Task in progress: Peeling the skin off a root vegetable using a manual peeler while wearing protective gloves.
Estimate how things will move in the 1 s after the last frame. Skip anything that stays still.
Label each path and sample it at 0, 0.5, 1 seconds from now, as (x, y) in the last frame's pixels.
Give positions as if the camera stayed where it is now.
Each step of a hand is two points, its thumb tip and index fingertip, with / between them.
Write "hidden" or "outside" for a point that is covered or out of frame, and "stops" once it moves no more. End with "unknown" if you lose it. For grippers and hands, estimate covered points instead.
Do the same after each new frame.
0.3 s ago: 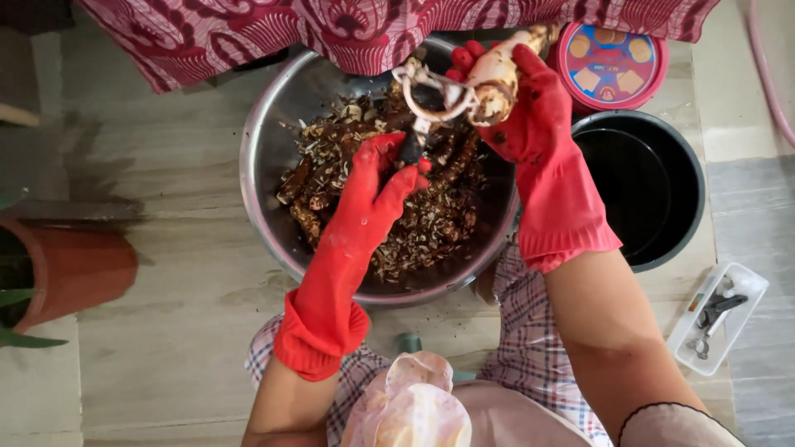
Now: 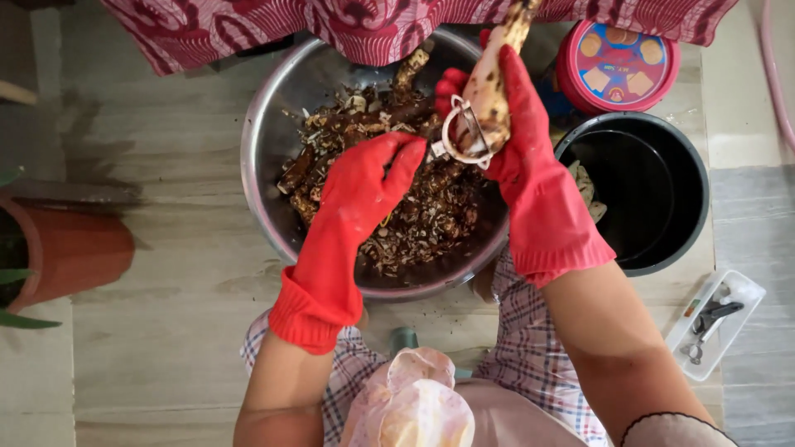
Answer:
white peeler with black handle: (457, 137) (423, 144) (391, 155)
partly peeled root vegetable: (494, 79) (466, 98) (449, 127)
left hand: (414, 153)/(419, 149) (396, 119)/(371, 138) (361, 122)/(347, 149)
right hand: (514, 56)/(483, 36) (471, 82)/(450, 76) (448, 108)/(430, 113)

